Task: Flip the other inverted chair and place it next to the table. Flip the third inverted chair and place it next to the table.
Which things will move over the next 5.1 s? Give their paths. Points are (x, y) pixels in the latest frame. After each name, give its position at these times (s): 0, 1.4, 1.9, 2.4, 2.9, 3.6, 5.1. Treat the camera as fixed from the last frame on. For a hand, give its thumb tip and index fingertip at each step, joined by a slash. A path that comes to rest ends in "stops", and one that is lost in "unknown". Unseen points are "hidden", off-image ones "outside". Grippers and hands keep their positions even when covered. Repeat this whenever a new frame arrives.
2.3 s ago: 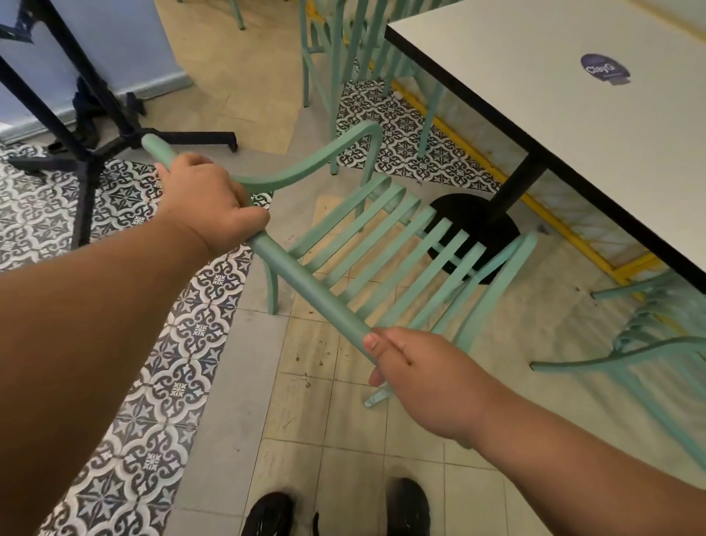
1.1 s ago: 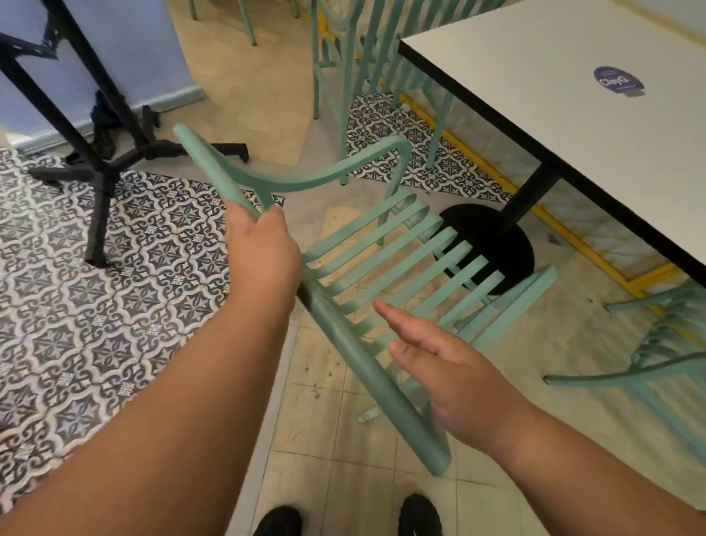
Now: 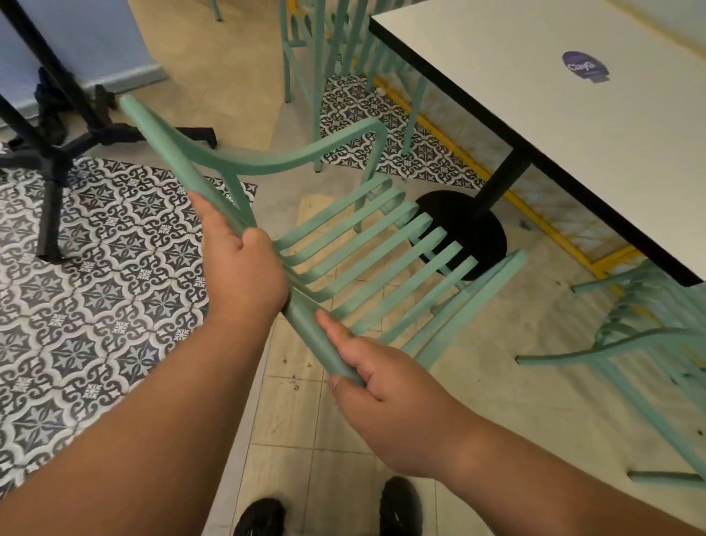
mint green slatted armchair: (359, 263) (381, 285) stops
mint green slatted armchair: (347, 50) (347, 50) (347, 50) (347, 50) (347, 50) (347, 50) (370, 52)
left hand: (247, 235)/(191, 187) outside outside outside outside outside outside/(328, 10)
right hand: (333, 368)/(323, 300) (186, 202)/(240, 139) (56, 38)/(139, 17) outside outside outside outside

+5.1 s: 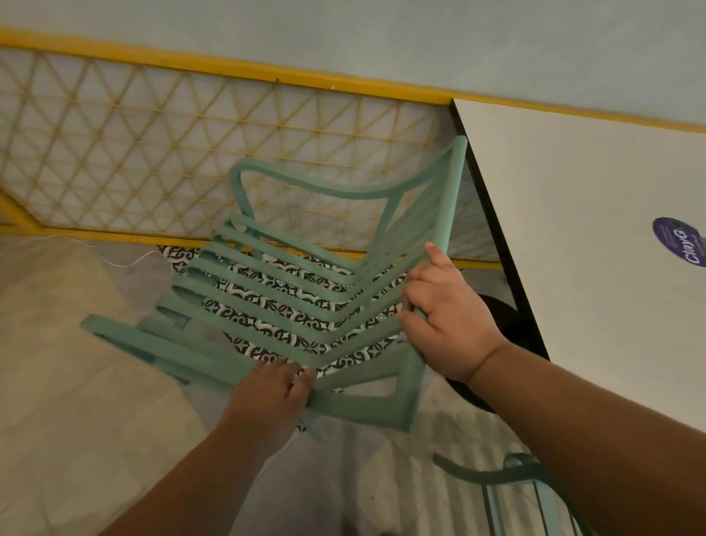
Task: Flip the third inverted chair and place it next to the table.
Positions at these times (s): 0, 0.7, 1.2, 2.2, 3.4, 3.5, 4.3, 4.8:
mint green slatted armchair: (314, 298) (314, 297) (312, 311) (300, 317) (301, 304) (300, 309) (291, 302) (286, 297)
left hand: (310, 367)/(309, 379) (301, 377)/(302, 400) (265, 382)/(260, 405) (241, 383)/(222, 403) (353, 369)/(355, 335) (342, 374)/(346, 342) (265, 402)/(270, 381) (220, 391)/(200, 389)
right hand: (402, 300)/(411, 315) (406, 305)/(406, 315) (377, 337)/(379, 347) (319, 366)/(335, 381) (390, 337)/(419, 299) (383, 345)/(417, 304) (312, 390)/(392, 358) (264, 386)/(360, 365)

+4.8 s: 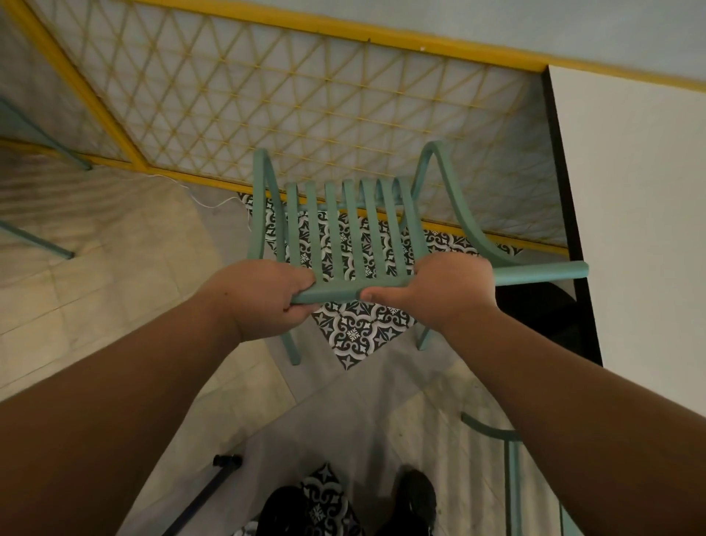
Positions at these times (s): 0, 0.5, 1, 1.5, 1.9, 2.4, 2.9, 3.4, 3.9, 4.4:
mint green slatted armchair: (353, 249) (353, 248) (370, 243) (372, 245) (385, 256) (391, 265) (388, 266) (387, 269) (379, 256) (375, 254)
left hand: (319, 301)/(303, 298) (332, 297)/(296, 294) (432, 287)/(414, 281) (426, 288)/(403, 288) (407, 306)/(385, 302) (387, 278)/(346, 291) (354, 260)/(321, 272) (317, 236)/(246, 219) (292, 226)/(249, 198) (278, 206)/(266, 198)
right hand: (357, 299)/(426, 301) (382, 289)/(423, 281) (482, 274)/(519, 288) (478, 286)/(526, 304) (465, 316)/(512, 341) (432, 330)/(479, 365) (409, 330)/(449, 366) (411, 324)/(393, 286) (384, 313)/(367, 298) (345, 298)/(338, 279)

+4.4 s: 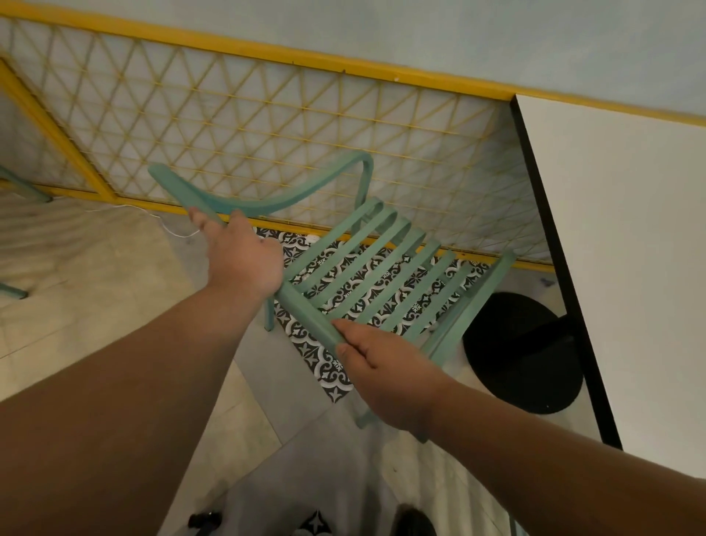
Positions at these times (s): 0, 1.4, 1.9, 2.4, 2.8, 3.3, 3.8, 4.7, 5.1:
mint green slatted armchair: (364, 287) (351, 282) (348, 285) (334, 290) (340, 286) (344, 283) (341, 286) (354, 283) (357, 280)
left hand: (258, 239)/(244, 231) (292, 265)/(249, 230) (283, 275)/(249, 226) (244, 259)/(231, 217) (235, 244)/(236, 202) (235, 233)/(234, 189) (235, 278)/(201, 225) (222, 258)/(208, 201) (222, 236)/(217, 181)
right hand: (336, 340)/(326, 317) (291, 324)/(278, 328) (327, 370)/(322, 365) (259, 358)/(272, 366) (239, 342)/(255, 337) (242, 348)/(254, 334) (378, 362)/(397, 356) (377, 362)/(399, 364) (374, 349)/(395, 354)

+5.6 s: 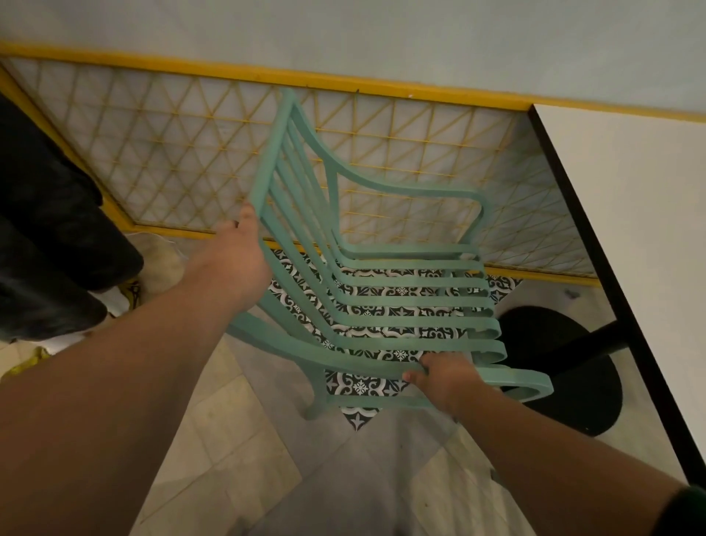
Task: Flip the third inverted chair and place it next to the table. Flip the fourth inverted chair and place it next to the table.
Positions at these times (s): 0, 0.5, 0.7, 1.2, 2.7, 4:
mint green slatted armchair: (377, 296) (378, 294) (380, 290) (369, 285) (369, 285) (363, 256)
left hand: (251, 253)/(248, 199) (253, 246)/(245, 196) (256, 235)/(245, 196) (113, 167)/(135, 43) (286, 38)/(332, 5) (284, 142)/(281, 149)
right hand: (404, 371)/(424, 374) (402, 367)/(419, 373) (395, 352)/(414, 350) (416, 253)/(461, 211) (334, 73)/(414, 109) (253, 175)/(262, 239)

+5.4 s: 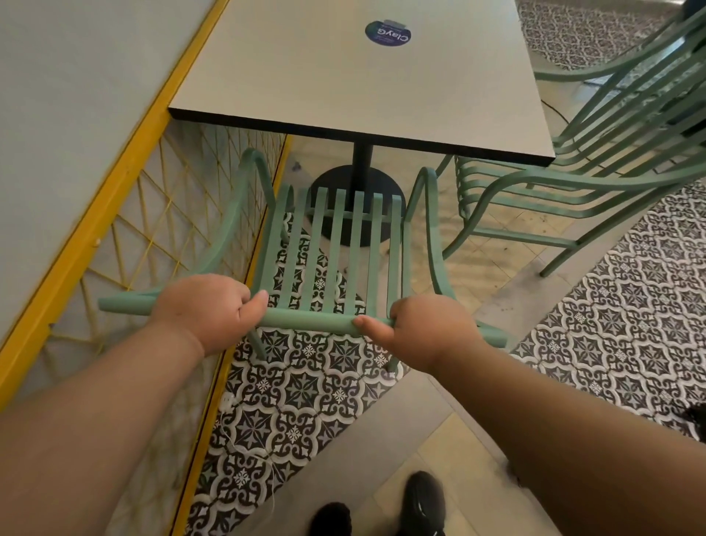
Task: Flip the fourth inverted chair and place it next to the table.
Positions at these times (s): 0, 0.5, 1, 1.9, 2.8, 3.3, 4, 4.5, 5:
mint green slatted armchair: (331, 265) (327, 243) (325, 235) (336, 227) (336, 227) (336, 227) hidden hidden hidden
left hand: (264, 281)/(235, 315) (252, 247)/(226, 278) (244, 237)/(218, 266) (298, 162)/(279, 104) outside/(698, 186) outside outside outside outside
right hand: (351, 318)/(401, 342) (335, 280)/(383, 307) (327, 272)/(375, 299) (464, 207)/(482, 149) outside outside outside outside outside

